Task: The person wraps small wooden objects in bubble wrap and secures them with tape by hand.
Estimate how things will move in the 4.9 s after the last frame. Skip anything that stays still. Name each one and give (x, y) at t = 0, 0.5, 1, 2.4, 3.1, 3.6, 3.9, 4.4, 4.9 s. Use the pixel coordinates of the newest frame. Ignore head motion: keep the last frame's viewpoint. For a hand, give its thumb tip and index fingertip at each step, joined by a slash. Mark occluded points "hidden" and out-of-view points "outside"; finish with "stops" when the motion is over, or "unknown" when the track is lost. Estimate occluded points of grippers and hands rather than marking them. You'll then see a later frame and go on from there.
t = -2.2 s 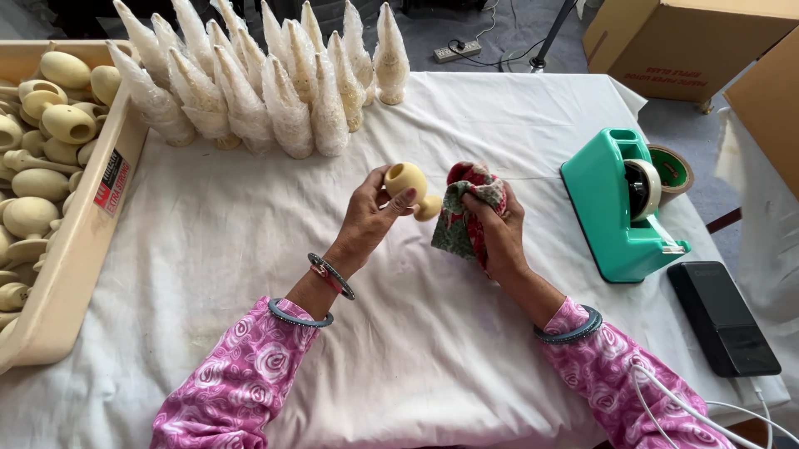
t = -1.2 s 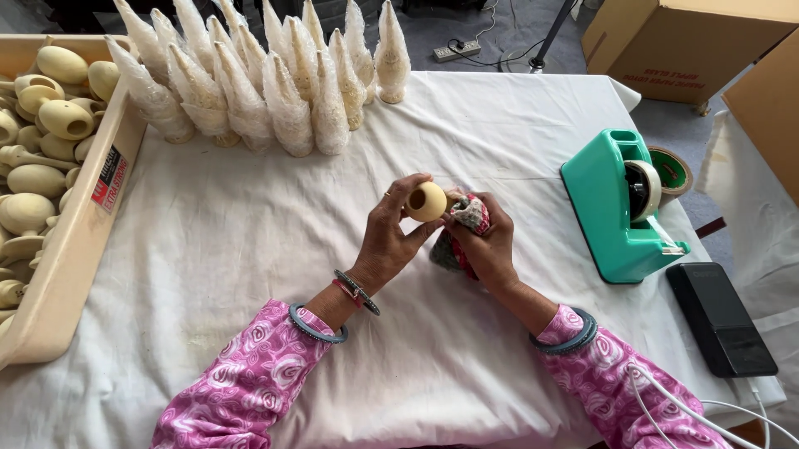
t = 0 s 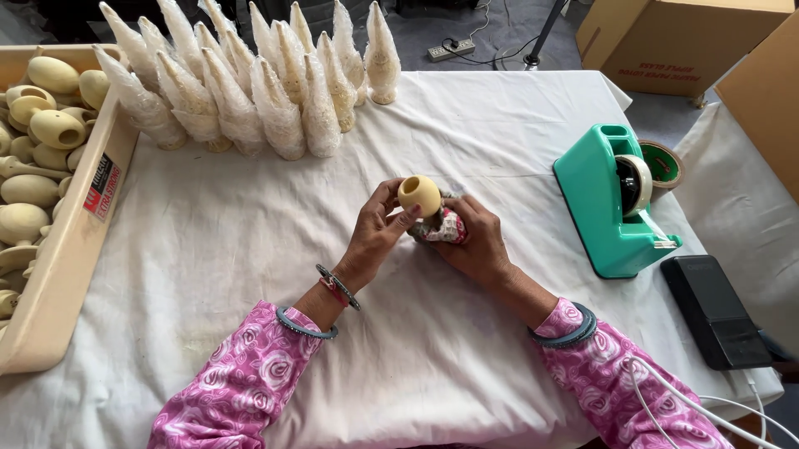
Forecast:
wooden goblet-shaped base: (419, 197) (412, 196) (400, 187) (418, 218) (432, 224) (428, 206) (420, 209) (393, 200) (423, 210)
red, green and white patterned cloth: (442, 226) (430, 236) (458, 209) (444, 230) (462, 224) (451, 221) (450, 226) (447, 223) (452, 232)
left hand: (420, 208)/(416, 183) (398, 191)/(413, 180) (398, 190)/(407, 176) (424, 239)/(422, 217) (431, 244)/(430, 225) (428, 250)/(432, 194) (422, 224)/(431, 199) (391, 192)/(402, 179) (446, 227)/(417, 190)
right hand: (429, 235)/(440, 201) (429, 241)/(436, 220) (453, 207)/(461, 191) (429, 236)/(437, 199) (447, 206)/(445, 205) (425, 231)/(434, 188) (438, 221)/(443, 204) (439, 215)/(440, 197) (434, 234)/(437, 212)

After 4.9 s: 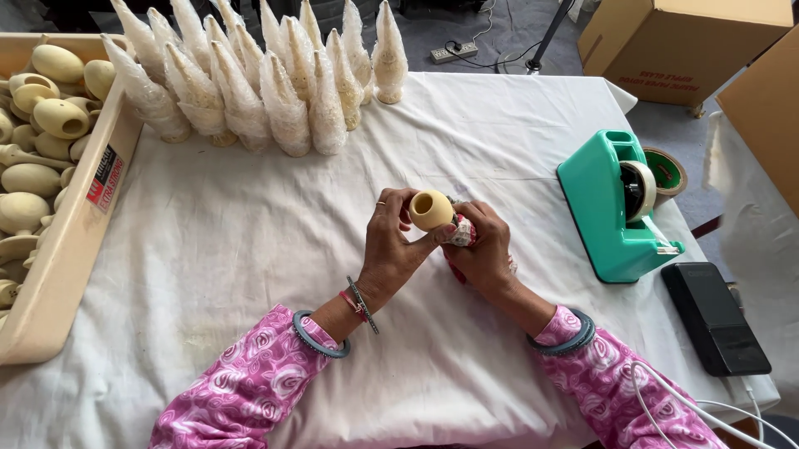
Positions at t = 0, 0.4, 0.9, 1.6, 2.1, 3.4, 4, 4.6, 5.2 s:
wooden goblet-shaped base: (431, 211) (435, 208) (431, 208) (416, 201) (430, 209) (402, 188) (397, 185) (409, 206) (422, 213)
red, green and white patterned cloth: (459, 234) (462, 233) (460, 233) (439, 221) (452, 233) (463, 219) (434, 228) (436, 219) (447, 230)
left hand: (454, 229)/(426, 191) (444, 237)/(439, 185) (442, 229)/(434, 186) (432, 217)/(424, 184) (440, 231)/(433, 184) (401, 190)/(402, 172) (383, 179)/(399, 182) (425, 224)/(411, 181) (424, 232)/(416, 192)
right hand: (441, 235)/(445, 214) (436, 235)/(442, 215) (435, 231)/(441, 213) (434, 249)/(434, 191) (427, 240)/(428, 201) (448, 206)/(447, 193) (427, 249)/(429, 193) (425, 238)/(435, 194) (435, 238)/(438, 217)

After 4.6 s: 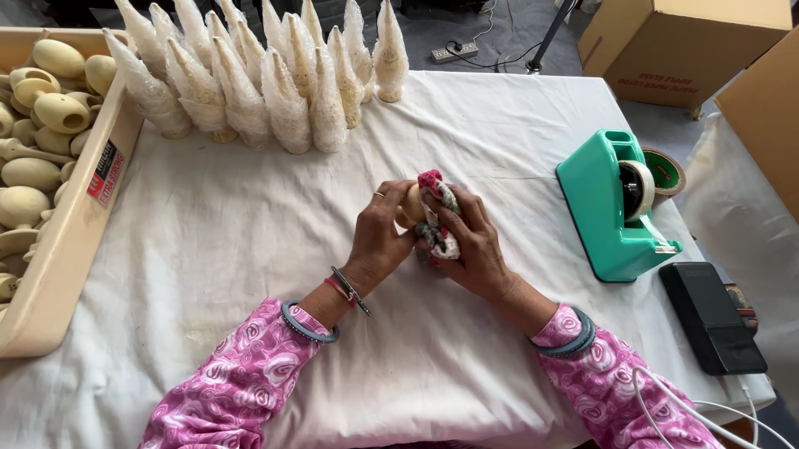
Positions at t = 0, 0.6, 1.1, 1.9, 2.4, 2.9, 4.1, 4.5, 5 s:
wooden goblet-shaped base: (412, 206) (425, 213) (427, 203) (424, 205) (429, 211) (437, 208) (423, 219) (424, 207) (424, 207)
red, green and white patterned cloth: (438, 218) (450, 229) (452, 211) (444, 237) (527, 226) (552, 234) (552, 234) (552, 234) (513, 212)
left hand: (427, 223)/(414, 180) (426, 231)/(419, 191) (434, 216)/(430, 190) (440, 223)/(427, 186) (440, 227)/(428, 180) (433, 227)/(424, 186) outside unknown
right hand: (427, 238)/(438, 194) (438, 237)/(441, 217) (438, 228)/(451, 180) (438, 240)/(447, 207) (504, 225)/(526, 184) (438, 239)/(444, 189) (428, 246)/(437, 186) (447, 233)/(462, 183) (505, 235)/(507, 198)

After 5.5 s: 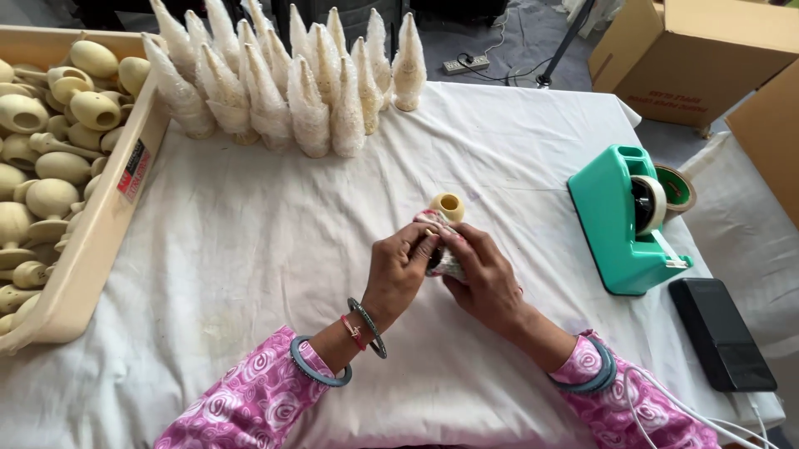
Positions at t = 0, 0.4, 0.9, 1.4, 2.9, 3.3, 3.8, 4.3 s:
red, green and white patterned cloth: (442, 247) (464, 261) (460, 268) (458, 273) (496, 244) (478, 251) (506, 243) (505, 250)
tapered wooden spire with knob: (427, 234) (441, 247) hidden hidden (459, 238) (436, 240) (458, 240) (472, 260)
left hand: (436, 235)/(441, 232) (451, 252)/(454, 245) (449, 254)/(447, 251) (445, 264)/(433, 270) (433, 237)/(438, 256) (411, 225)/(422, 245) (435, 242)/(440, 242) (450, 270)/(454, 249)
right hand: (445, 270)/(442, 232) (456, 278)/(452, 243) (455, 273)/(454, 243) (452, 285)/(449, 257) (481, 247)/(487, 222) (470, 267)/(480, 244) (500, 230)/(497, 208) (493, 238)/(483, 232)

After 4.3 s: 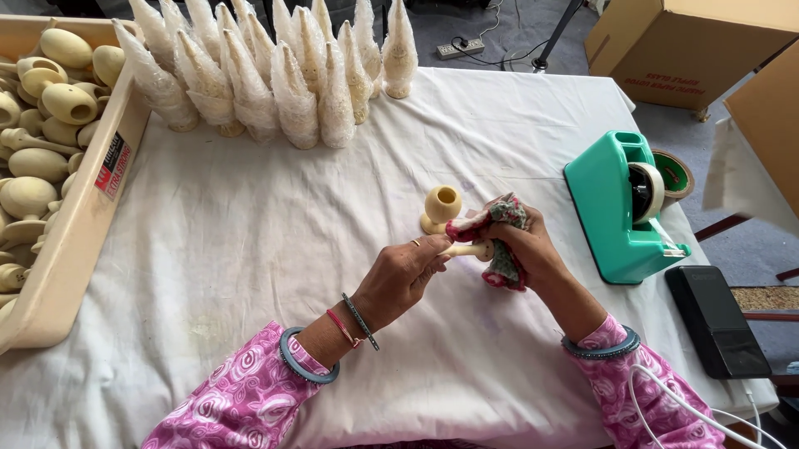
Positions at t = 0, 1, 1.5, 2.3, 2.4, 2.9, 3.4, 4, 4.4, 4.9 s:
wooden goblet-shaped base: (441, 207) (441, 207) (441, 207) (443, 207) (445, 205) (445, 206) (445, 205) (446, 204) (449, 211) (466, 238)
red, green and white patterned cloth: (499, 237) (485, 244) (521, 204) (557, 221) stops
tapered wooden spire with knob: (464, 249) (441, 248) (435, 243) (483, 175) (468, 174) (467, 176) (464, 177) (465, 175) (484, 190) (500, 213)
left hand: (442, 260)/(446, 238) (440, 252)/(442, 228) (437, 241)/(428, 207) (468, 226)/(448, 168) (469, 222)/(454, 181) (469, 223)/(450, 194) (469, 224)/(449, 196) (470, 224)/(448, 191) (467, 225)/(449, 193) (473, 254)/(467, 223)
right hand: (487, 225)/(476, 220) (466, 240)/(464, 221) (495, 214)/(519, 193) (473, 185)/(476, 175) (461, 181)/(464, 168) (456, 185)/(458, 173) (454, 188)/(454, 175) (451, 189)/(462, 178) (484, 175)/(482, 149) (543, 161)/(516, 198)

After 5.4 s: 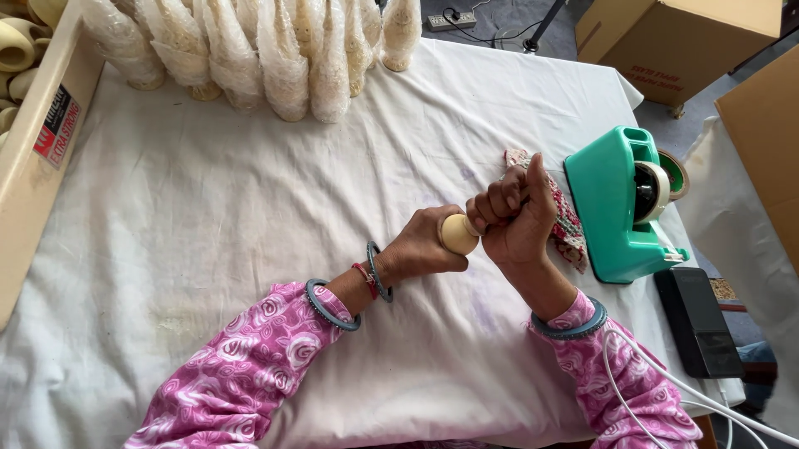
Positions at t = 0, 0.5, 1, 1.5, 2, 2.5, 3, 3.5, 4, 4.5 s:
wooden goblet-shaped base: (457, 233) (460, 221) (460, 232) (454, 231) (438, 195) (441, 192) (447, 191) (450, 189) (450, 202) (449, 191)
tapered wooden spire with knob: (496, 212) (504, 192) (496, 208) (493, 208) (447, 144) (453, 154) (454, 157) (457, 152) (446, 161) (457, 155)
left hand: (465, 262)/(470, 233) (484, 247)/(472, 211) (475, 253)/(471, 229) (464, 258)/(467, 234) (463, 219)/(445, 170) (441, 206)/(435, 158) (452, 185)/(443, 148) (493, 175)/(496, 147) (470, 170)/(488, 162) (477, 165)/(479, 145)
right hand: (547, 157)/(517, 203) (546, 149)/(514, 177) (536, 153)/(519, 200) (534, 155)/(518, 206) (504, 159)/(481, 143) (432, 213)/(444, 170) (436, 211)/(453, 160) (433, 205)/(445, 179) stops

